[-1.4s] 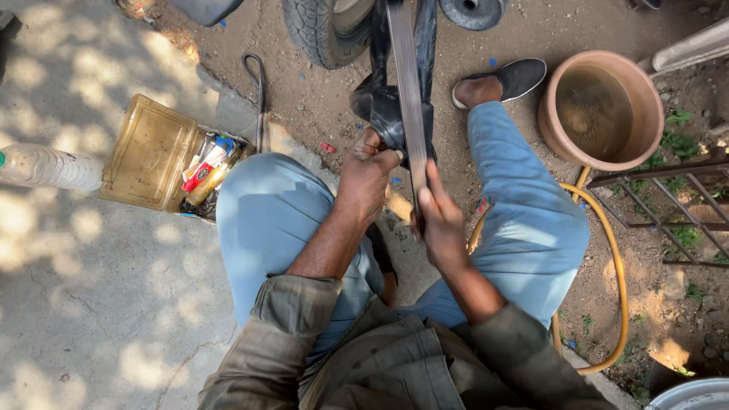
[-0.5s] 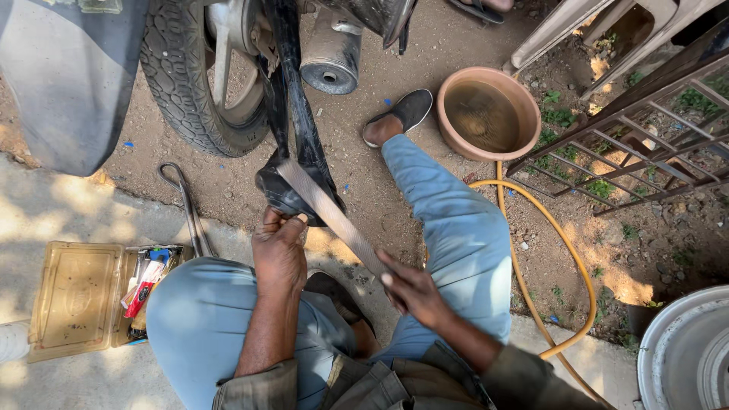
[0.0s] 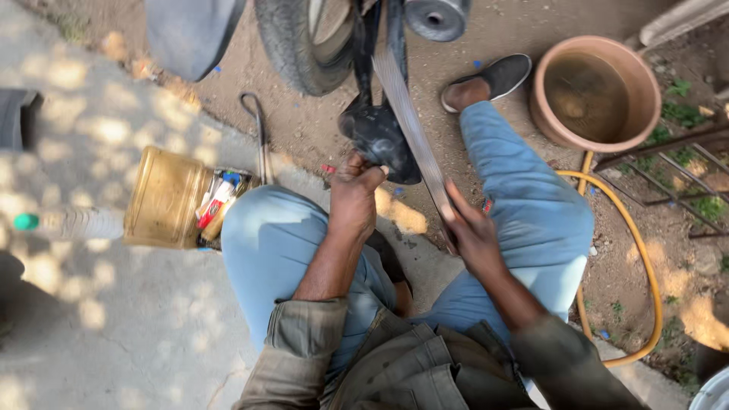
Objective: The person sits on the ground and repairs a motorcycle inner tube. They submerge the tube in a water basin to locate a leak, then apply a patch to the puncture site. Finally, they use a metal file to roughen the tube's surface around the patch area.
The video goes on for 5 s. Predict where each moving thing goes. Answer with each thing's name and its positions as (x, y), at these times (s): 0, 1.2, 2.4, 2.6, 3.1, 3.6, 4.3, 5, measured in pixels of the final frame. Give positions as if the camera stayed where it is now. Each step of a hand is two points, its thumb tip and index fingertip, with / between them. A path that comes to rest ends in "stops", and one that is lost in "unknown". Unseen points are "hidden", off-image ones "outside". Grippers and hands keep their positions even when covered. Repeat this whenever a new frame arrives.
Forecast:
long flat metal file: (416, 146) (424, 189) (415, 197) (388, 123) (395, 152) (408, 187) (385, 120) (387, 103)
black rubber inner tube: (379, 134) (365, 128) (360, 132) (365, 131) (362, 135) (360, 133) (361, 127) (359, 134)
right hand: (443, 213)/(447, 183) (446, 241)/(449, 208) (435, 248)/(436, 218) (409, 193)/(414, 163) (417, 217)/(421, 186) (430, 249)/(432, 219) (412, 196)/(418, 165) (410, 179)/(413, 148)

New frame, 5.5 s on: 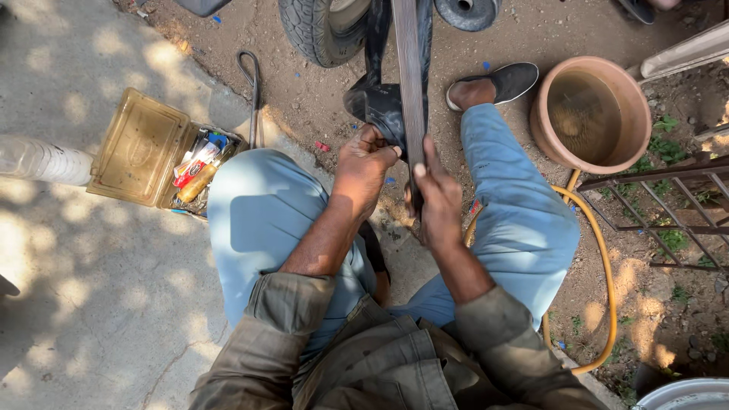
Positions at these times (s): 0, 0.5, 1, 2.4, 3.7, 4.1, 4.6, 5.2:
long flat metal file: (412, 102) (413, 128) (419, 169) (476, 115) (410, 154) (411, 155) (422, 146) (413, 149)
black rubber inner tube: (383, 109) (386, 112) (385, 114) (382, 127) (392, 116) (394, 115) (403, 113) (394, 110)
left hand: (399, 153)/(399, 136) (399, 158)/(403, 137) (395, 161)/(397, 142) (359, 112)/(368, 128) (375, 112)/(386, 125) (377, 109)/(388, 121) (393, 136)/(398, 121) (396, 151)/(395, 113)
right hand: (421, 178)/(429, 150) (422, 201)/(430, 174) (427, 232)/(433, 203) (460, 179)/(456, 175) (418, 211)/(413, 207) (418, 210)/(414, 223) (426, 208)/(423, 219) (420, 213)/(413, 220)

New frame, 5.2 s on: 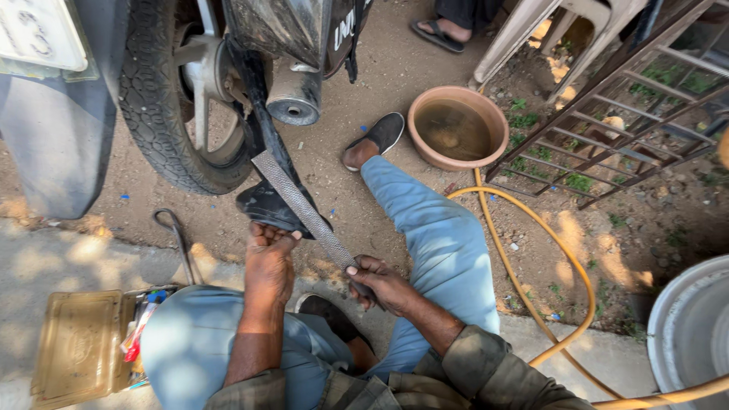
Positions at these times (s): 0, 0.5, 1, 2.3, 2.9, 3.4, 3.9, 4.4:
long flat metal file: (314, 222) (317, 226) (320, 222) (327, 236) (326, 236) (351, 216) (360, 218) (329, 213)
black rubber inner tube: (273, 206) (274, 204) (277, 209) (273, 206) (261, 205) (278, 205) (287, 200) (280, 197)
left hand: (295, 236)/(276, 208) (292, 233)/(273, 206) (292, 236)/(274, 209) (280, 230)/(268, 211) (276, 227)/(258, 218) (284, 228)/(266, 215) stops
right hand: (351, 269)/(349, 277) (352, 266)/(347, 280) (361, 260)/(359, 276) (366, 276)/(366, 295) (366, 273)/(366, 287) (381, 262)/(374, 284) (385, 268)/(377, 289) (377, 262)/(373, 276)

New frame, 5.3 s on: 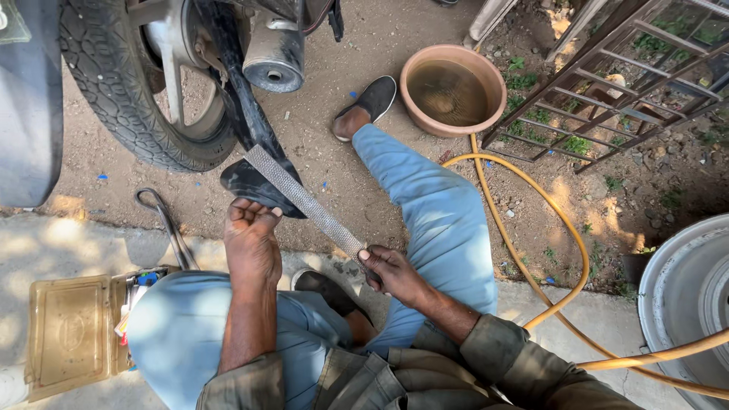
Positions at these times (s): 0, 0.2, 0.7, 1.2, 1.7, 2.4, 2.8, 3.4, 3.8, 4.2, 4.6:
long flat metal file: (316, 214) (319, 203) (312, 221) (315, 234) (304, 216) (301, 243) (293, 196) (307, 205) (260, 157) (257, 181) (317, 235)
black rubber inner tube: (260, 183) (264, 179) (245, 172) (235, 187) (243, 191) (236, 191) (242, 188) (236, 178) stops
left hand: (274, 214)/(253, 197) (275, 213)/(255, 195) (267, 206)/(256, 192) (257, 215)/(244, 204) (265, 216)/(255, 203) (251, 221)/(242, 210) (254, 216)/(244, 206) (261, 208)/(249, 197) stops
right hand: (364, 251)/(365, 268) (370, 248)/(370, 261) (366, 260)/(370, 275) (362, 260)/(369, 278) (351, 250)/(357, 269) (342, 269)/(348, 287) (339, 235)/(343, 255) (354, 243)/(363, 263) (314, 208)/(322, 228) (311, 234)/(316, 254) (352, 264)/(360, 281)

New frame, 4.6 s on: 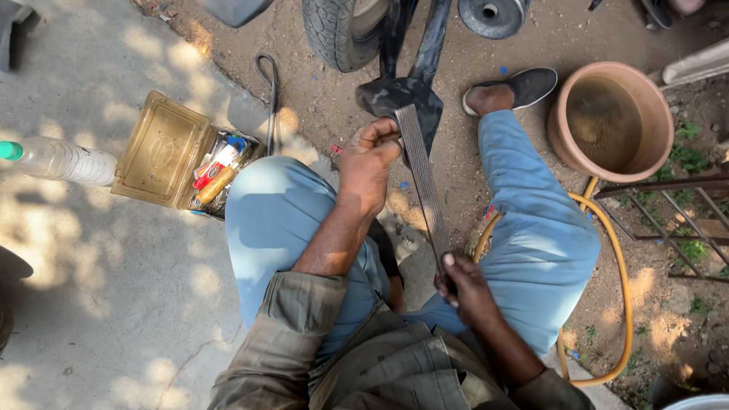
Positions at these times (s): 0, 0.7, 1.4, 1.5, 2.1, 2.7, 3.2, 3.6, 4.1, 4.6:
long flat metal file: (427, 196) (398, 104) (403, 83) (417, 86) (422, 105) (428, 118) (422, 90) (400, 117) (458, 133) (429, 73)
black rubber inner tube: (399, 105) (384, 101) (386, 108) (387, 111) (389, 113) (393, 113) (388, 114) (386, 113) (394, 130) (386, 131)
left hand: (400, 142)/(397, 124) (391, 142)/(390, 126) (391, 148)/(392, 126) (390, 148)/(389, 123) (397, 149)/(391, 126) (397, 148)/(397, 131) (392, 151)/(395, 133) (389, 156)/(384, 143) (347, 124)/(377, 124) (364, 125)/(377, 136)
right hand: (445, 242)/(440, 260) (418, 187)/(411, 206) (423, 158)/(413, 177) (433, 169)/(424, 188) (439, 176)/(432, 197) (446, 188)/(437, 209) (435, 164)/(426, 186) (419, 192)/(408, 206) (426, 200)/(428, 216) (421, 145)/(420, 135)

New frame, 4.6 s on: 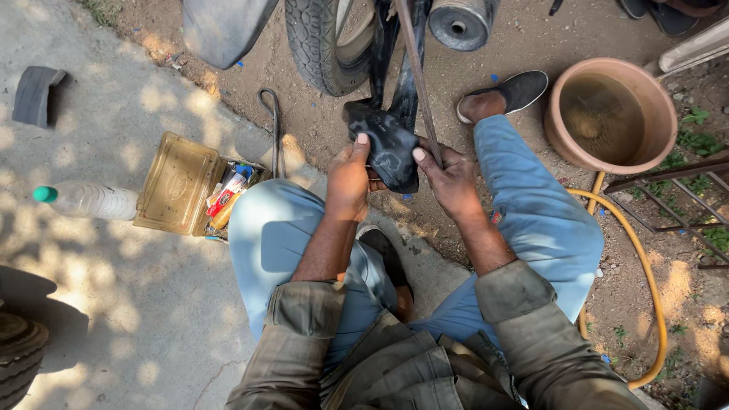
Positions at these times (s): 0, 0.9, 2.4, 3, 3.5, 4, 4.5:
long flat metal file: (420, 85) (398, 101) (431, 157) (410, 166) (407, 184) (419, 195) (424, 191)
black rubber inner tube: (384, 141) (386, 144) (393, 138) (380, 127) (389, 127) (382, 121) (388, 119)
left hand: (363, 137)/(376, 147) (374, 137)/(382, 138) (386, 172)/(376, 135) (380, 164)/(368, 139) (388, 162)/(385, 145) (388, 157)/(384, 143) (396, 155)/(391, 141)
right hand: (417, 152)/(417, 143) (406, 166)/(409, 169) (433, 223)/(437, 213) (441, 229)/(439, 245) (437, 246)/(435, 263) (443, 244)/(440, 261) (446, 244)/(443, 260)

